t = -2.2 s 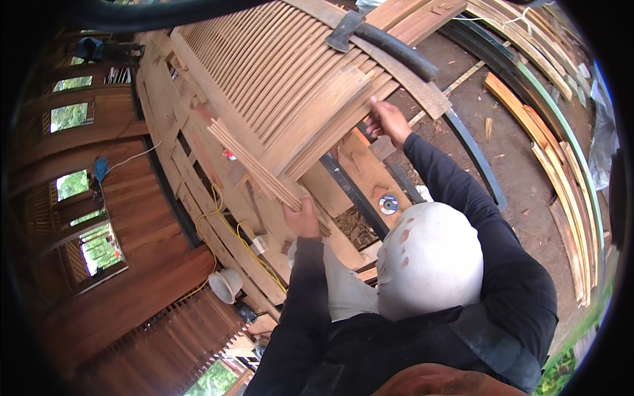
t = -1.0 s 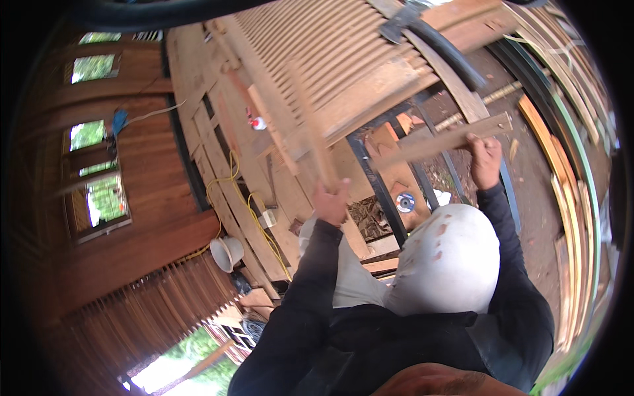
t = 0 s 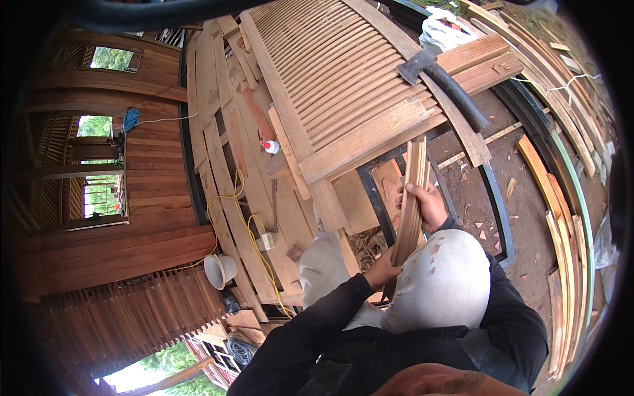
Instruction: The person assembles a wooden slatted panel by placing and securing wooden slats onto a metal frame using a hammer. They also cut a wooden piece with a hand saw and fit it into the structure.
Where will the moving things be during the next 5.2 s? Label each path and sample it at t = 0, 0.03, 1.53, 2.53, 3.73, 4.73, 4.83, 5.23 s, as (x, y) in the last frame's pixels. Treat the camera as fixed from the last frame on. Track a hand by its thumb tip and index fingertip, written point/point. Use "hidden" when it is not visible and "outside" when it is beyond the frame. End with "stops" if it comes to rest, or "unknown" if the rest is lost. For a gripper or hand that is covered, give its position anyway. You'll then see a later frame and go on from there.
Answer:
hatchet with black handle: (443, 83) (443, 83) (443, 83) (443, 83) (443, 83) (444, 87) (448, 120) (436, 200)
wide wooden board with tenons: (365, 141) (365, 141) (365, 141) (368, 118) (342, 97) stops
bundle of wooden slats: (409, 213) (408, 214) (319, 127) (294, 76) stops
left hand: (411, 266)/(407, 241) (411, 269)/(407, 245) (338, 146)/(333, 145) (346, 164)/(320, 145) (340, 207)/(318, 204) (336, 206)/(314, 204) (335, 206)/(314, 203) (331, 206)/(309, 204)
right hand: (412, 183)/(405, 181) (409, 188)/(405, 185) (443, 206)/(443, 196) (441, 167)/(441, 165) (390, 138)/(386, 148) (464, 130)/(475, 124) (456, 170)/(465, 158) (446, 222)/(453, 212)

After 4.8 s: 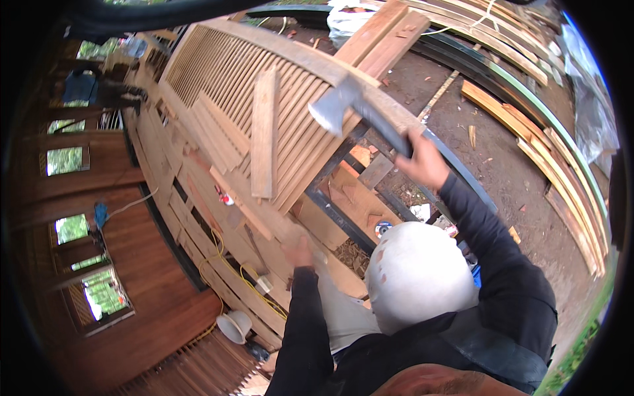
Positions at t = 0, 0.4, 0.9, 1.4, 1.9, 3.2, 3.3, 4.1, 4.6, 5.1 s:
hatchet with black handle: (365, 114) (390, 192) (394, 177) (312, 76) (300, 81) stops
pair of thin wooden slats: (319, 163) (319, 163) (319, 163) (319, 163) (319, 163) (319, 159) (320, 160) (333, 177) (277, 108) (261, 139)
thin wooden slat: hidden hidden hidden hidden hidden hidden hidden (246, 189) (246, 189) (310, 154)
right hand: (394, 157)/(400, 140) (410, 207)/(413, 195) (419, 198)/(422, 185) (323, 101)/(331, 85) (346, 127)/(353, 132) (332, 112)/(333, 111) (334, 109)/(334, 110) (373, 138)/(367, 145) (302, 127)/(287, 116) (339, 104)/(339, 117)

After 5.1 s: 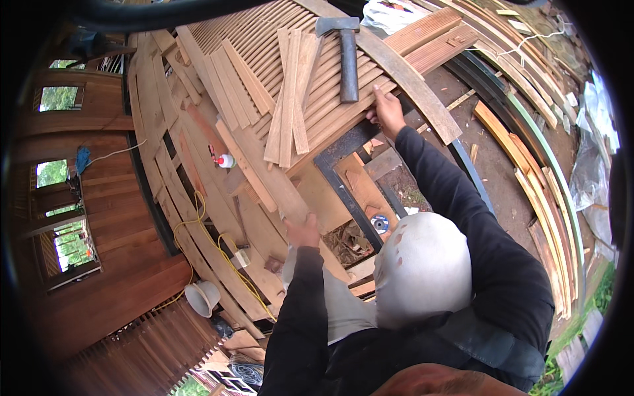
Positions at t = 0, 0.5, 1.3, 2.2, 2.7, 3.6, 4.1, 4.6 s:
thin wooden slat: (342, 129) (346, 130) (350, 170) (286, 66) (273, 89) stops
left hand: (311, 214)/(290, 215) (308, 213)/(287, 215) (309, 212)/(293, 212) (310, 210)/(292, 212) (312, 210)/(292, 214) (326, 231)/(311, 222) (253, 295)/(255, 279) (229, 283)/(230, 284)
right hand: (375, 87)/(370, 100) (377, 99)/(374, 96) (410, 159)/(403, 157) (299, 89)/(289, 72) (291, 145)/(295, 141) (381, 165)/(387, 162) (410, 326)/(416, 327) (390, 294)/(394, 297)

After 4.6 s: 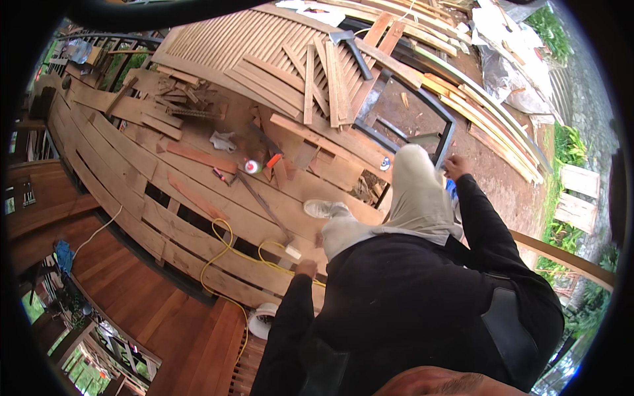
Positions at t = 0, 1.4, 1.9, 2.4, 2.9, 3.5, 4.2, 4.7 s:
slotted wooden rail: (193, 113) (193, 113) (193, 113) (193, 113) (193, 113) (193, 113) (199, 114) (181, 133)
left hand: (315, 262)/(316, 264) (296, 275)/(296, 277) (283, 276)/(283, 282) (193, 281)/(196, 283) (174, 224)/(176, 227) (139, 168)/(141, 169) (143, 187)/(144, 186) (145, 188)/(146, 187)
right hand: (444, 162)/(444, 165) (325, 126)/(326, 126) (294, 142)/(299, 143) (236, 163)/(241, 163) (266, 178)/(270, 176) (192, 133)/(198, 132) (210, 120)/(213, 115) (183, 140)/(193, 142)

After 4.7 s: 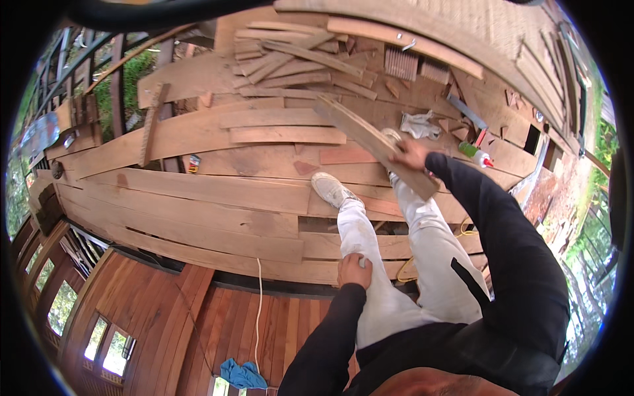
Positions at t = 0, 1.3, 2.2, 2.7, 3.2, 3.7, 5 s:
slotted wooden rail: (376, 147) (318, 231) (404, 165) (391, 128) (377, 93) stops
left hand: (368, 261)/(361, 256) (279, 251)/(293, 242) (221, 246)/(224, 240) (261, 233)/(262, 234) (323, 223)/(313, 218) (500, 183)/(493, 182) (525, 188)/(521, 186)
right hand: (391, 159)/(396, 150) (424, 292)/(413, 276) (432, 228)/(439, 219) (440, 268)/(438, 265) (478, 273)/(472, 272) (495, 276)/(491, 277) (569, 211)/(567, 213)

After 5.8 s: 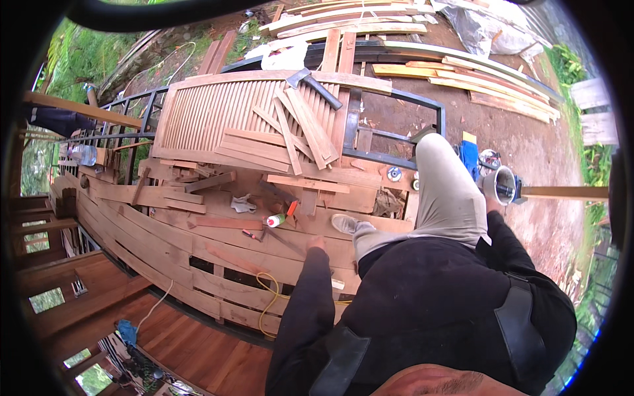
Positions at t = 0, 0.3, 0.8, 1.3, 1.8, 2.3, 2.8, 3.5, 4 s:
wide wooden board with tenons: (312, 126) (312, 126) (324, 121) (323, 112) (343, 110) (363, 109) (369, 99) (416, 125) (408, 128)
left hand: (336, 232)/(337, 233) (343, 182)/(337, 183) (331, 151)/(314, 151) (336, 144)/(317, 147) (353, 129)/(349, 137) (371, 137)/(366, 141) (374, 138)/(376, 137) (406, 178)/(404, 178) (394, 191)/(395, 186)
right hand: (496, 202)/(499, 202) (487, 193)/(491, 194) (429, 100)/(430, 87) (418, 102)/(418, 88) (418, 103)/(416, 89) (418, 104)/(416, 90) (418, 103)/(416, 90) (416, 105)/(413, 107) (406, 108)/(403, 110)

